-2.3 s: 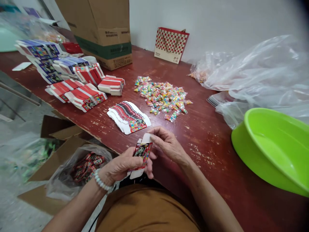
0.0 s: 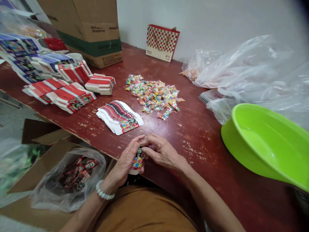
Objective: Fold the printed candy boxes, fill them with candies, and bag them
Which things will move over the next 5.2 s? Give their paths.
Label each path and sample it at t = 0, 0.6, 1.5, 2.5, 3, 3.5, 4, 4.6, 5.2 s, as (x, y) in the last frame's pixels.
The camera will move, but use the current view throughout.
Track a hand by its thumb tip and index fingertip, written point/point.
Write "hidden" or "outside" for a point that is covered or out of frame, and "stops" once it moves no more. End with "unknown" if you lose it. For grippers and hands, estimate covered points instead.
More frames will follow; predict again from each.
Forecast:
printed red candy box: (138, 159) (114, 193) (133, 160) (134, 164) (132, 165) hidden hidden hidden hidden
printed red candy box: (129, 125) (129, 125) (129, 125) (129, 125) (129, 125) (129, 125) (126, 126) (127, 155) (138, 147)
small clear candy packet: (163, 116) (159, 123) (137, 155) hidden hidden hidden hidden hidden hidden
left hand: (141, 142)/(145, 136) (114, 194)/(120, 183) (138, 162)/(140, 152) (132, 141)/(145, 139) (137, 144)/(143, 140) (74, 152)/(68, 145) (119, 129)/(118, 124) (135, 160)/(142, 161) (146, 150)/(142, 141)
right hand: (142, 148)/(140, 150) (158, 126)/(160, 125) (141, 148)/(141, 141) (136, 150)/(137, 153) (134, 160)/(131, 156) (137, 123)/(143, 118) (137, 123)/(141, 125) (136, 136)/(134, 131) (141, 139)/(146, 130)

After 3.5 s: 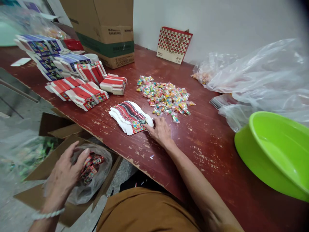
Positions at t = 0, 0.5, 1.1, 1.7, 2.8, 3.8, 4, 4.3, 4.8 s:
printed red candy box: (139, 126) (138, 127) (143, 156) (152, 149) (147, 161) (149, 173) (140, 184) (119, 193) (138, 163)
small clear candy packet: hidden hidden hidden hidden (157, 112) (157, 112) (157, 113) (159, 116) (147, 149)
left hand: (88, 148)/(83, 141) (131, 129)/(130, 124) (151, 163)/(156, 164) (159, 153)/(155, 144) (147, 144)/(155, 147) (150, 160)/(153, 158) (141, 177)/(141, 175) (120, 197)/(122, 190) (143, 170)/(147, 157)
right hand: (147, 124)/(153, 119) (149, 124)/(152, 126) (152, 138)/(149, 133) (155, 142)/(160, 132) (152, 149)/(149, 149) (158, 115)/(155, 115) (157, 113)/(157, 113) (160, 117)/(160, 118) (148, 146)/(148, 141)

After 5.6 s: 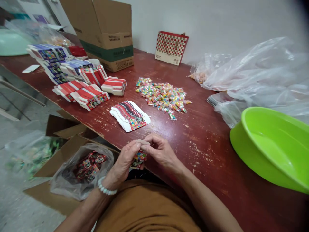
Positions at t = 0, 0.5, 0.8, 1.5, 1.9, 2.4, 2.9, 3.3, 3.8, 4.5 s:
printed red candy box: (138, 122) (138, 122) (138, 122) (138, 122) (136, 123) (138, 124) (140, 144) (144, 142) (150, 146) (144, 153)
left hand: (143, 144)/(148, 146) (136, 136)/(150, 138) (139, 140)/(145, 141) (128, 129)/(125, 121) (134, 129)/(126, 122) (130, 130)/(127, 127) (147, 154)/(150, 152) (157, 147)/(155, 146) (151, 142)/(147, 132) (145, 135)/(153, 139)
right hand: (141, 146)/(142, 146) (141, 141)/(139, 144) (137, 156)/(135, 150) (140, 125)/(147, 117) (142, 125)/(148, 118) (147, 118)/(150, 120) (145, 131)/(144, 123) (147, 137)/(145, 139) (154, 134)/(155, 136) (150, 141)/(148, 143)

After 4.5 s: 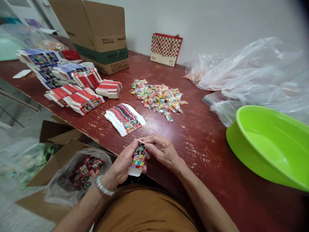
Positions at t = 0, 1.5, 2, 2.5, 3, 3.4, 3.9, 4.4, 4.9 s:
printed red candy box: (139, 158) (116, 177) (132, 160) (132, 164) (133, 165) (130, 163) (126, 166) hidden hidden
small clear candy packet: (168, 117) (150, 137) (139, 151) hidden hidden hidden hidden hidden hidden
left hand: (140, 139)/(149, 142) (116, 183)/(123, 178) (136, 166)/(140, 155) (133, 148)/(142, 152) (135, 146)/(143, 149) (129, 141)/(143, 140) (130, 145)/(140, 142) (102, 138)/(100, 130) (127, 131)/(124, 123)
right hand: (145, 145)/(143, 147) (151, 134)/(150, 135) (137, 150)/(133, 152) (135, 149)/(140, 137) unknown

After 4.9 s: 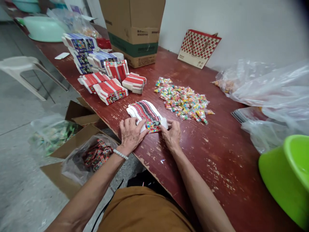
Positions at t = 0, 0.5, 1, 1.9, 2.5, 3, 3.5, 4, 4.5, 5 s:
printed red candy box: (153, 126) (156, 130) (165, 130) (173, 158) (171, 156) (167, 165) (162, 165) (164, 163) (161, 188) (121, 198)
small clear candy packet: hidden hidden hidden hidden hidden hidden hidden (219, 125) (205, 117) (202, 128)
left hand: (147, 130)/(144, 121) (151, 129)/(147, 117) (149, 126)/(148, 122) (183, 176)/(176, 175) (173, 158)/(164, 139) (169, 153)/(169, 149) (164, 145)/(171, 154) (162, 141)/(170, 152) (166, 170)/(168, 168) (122, 205)/(126, 190)
right hand: (161, 125)/(166, 122) (166, 124)/(166, 124) (178, 126)/(176, 125) (181, 145)/(175, 136) (175, 147)/(174, 139) (174, 150)/(173, 145) unknown

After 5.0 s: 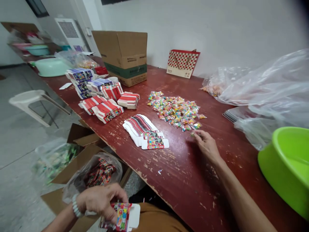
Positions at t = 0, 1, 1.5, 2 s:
printed red candy box: (120, 216) (148, 180) (148, 180) (143, 181)
left hand: (121, 223)/(126, 208) (151, 163)/(158, 172) (145, 153)/(162, 154) (148, 159)/(158, 154)
right hand: (193, 134)/(191, 133) (152, 169)/(152, 162) (150, 168)/(152, 170) (147, 175)/(145, 174)

